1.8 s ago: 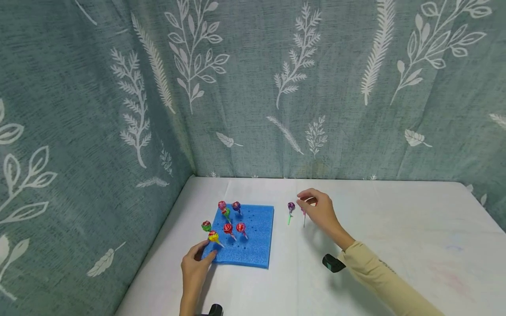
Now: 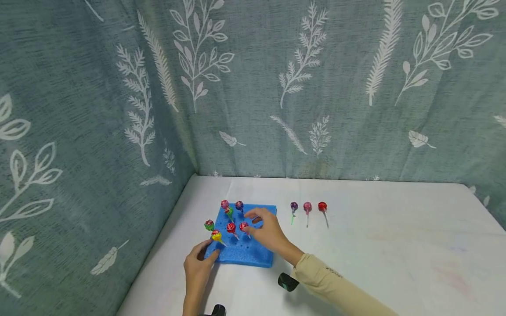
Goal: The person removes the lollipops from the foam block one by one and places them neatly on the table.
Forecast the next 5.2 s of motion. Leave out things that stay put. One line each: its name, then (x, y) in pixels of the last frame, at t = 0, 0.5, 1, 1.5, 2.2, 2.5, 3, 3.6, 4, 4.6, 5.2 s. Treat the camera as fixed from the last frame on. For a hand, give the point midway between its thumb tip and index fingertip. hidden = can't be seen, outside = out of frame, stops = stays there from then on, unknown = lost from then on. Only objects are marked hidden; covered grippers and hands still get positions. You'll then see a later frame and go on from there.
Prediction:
pink lollipop: (244, 228) (243, 228) (243, 229) (245, 226) (253, 219) (258, 218) (269, 214) (280, 212) (287, 210) (301, 210) (314, 207)
right hand: (237, 222) (232, 226) (234, 228) (236, 225) (243, 218) (249, 216) (259, 212) (270, 210) (278, 209) (292, 208) (304, 202)

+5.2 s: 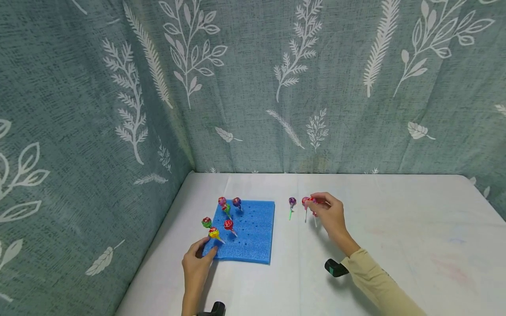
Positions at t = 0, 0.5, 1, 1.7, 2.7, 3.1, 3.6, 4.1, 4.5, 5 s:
pink lollipop: (311, 203) (322, 199) (332, 199) (337, 201) stops
right hand: (302, 198) (310, 194) (321, 194) (327, 195) (326, 199) (326, 200) (327, 198) (329, 194) (319, 192) (304, 194)

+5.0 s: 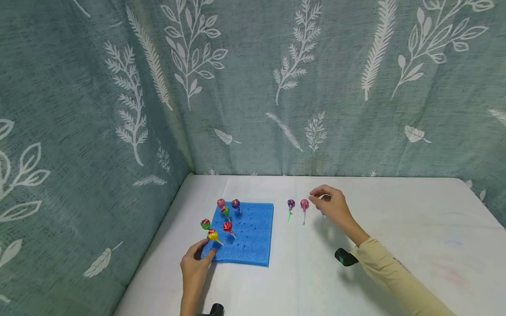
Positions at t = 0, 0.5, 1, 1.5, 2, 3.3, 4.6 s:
right hand: (303, 196) (291, 200) (279, 202) (268, 206) (257, 209) (226, 221) (218, 233)

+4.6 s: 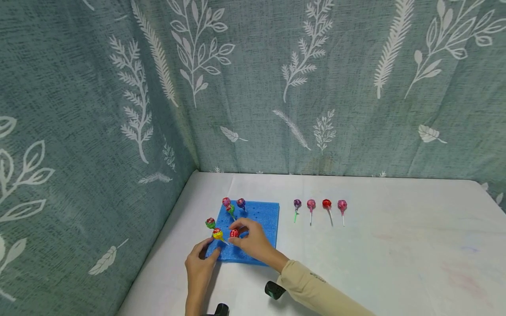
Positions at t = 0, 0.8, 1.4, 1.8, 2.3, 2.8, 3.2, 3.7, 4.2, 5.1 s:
red lollipop: (235, 233) (242, 224) (252, 220) (261, 217) (272, 211) (282, 208) (287, 206) (294, 207) (302, 206) (326, 200)
right hand: (223, 233) (230, 223) (242, 219) (252, 215) (263, 208) (272, 205) (278, 203) (283, 203) (291, 202) (314, 196)

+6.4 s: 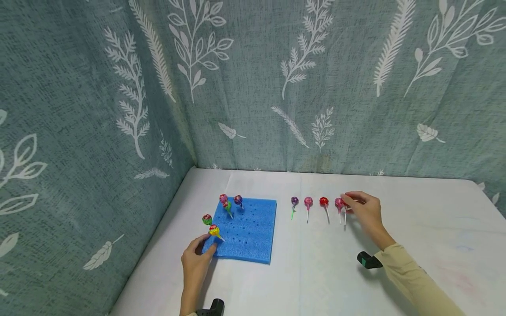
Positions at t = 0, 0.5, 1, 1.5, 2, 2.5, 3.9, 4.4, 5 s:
red lollipop: (345, 200) (351, 203) (351, 203) (353, 204) (355, 204) stops
right hand: (335, 194) (340, 197) (341, 200) (342, 200) (345, 200) (346, 196) (298, 197) (284, 199) (275, 200)

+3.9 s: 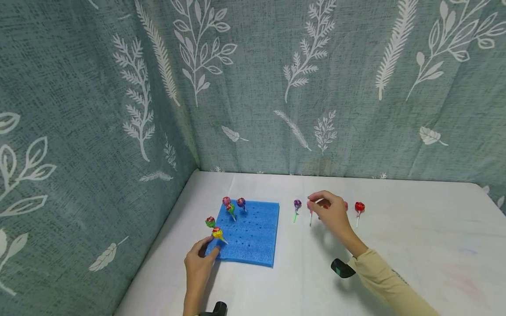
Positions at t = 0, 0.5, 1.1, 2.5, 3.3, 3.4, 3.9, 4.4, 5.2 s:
right hand: (301, 200) (287, 201) (278, 202) (242, 201) (232, 208) (231, 208) (235, 207) (234, 205) (236, 198)

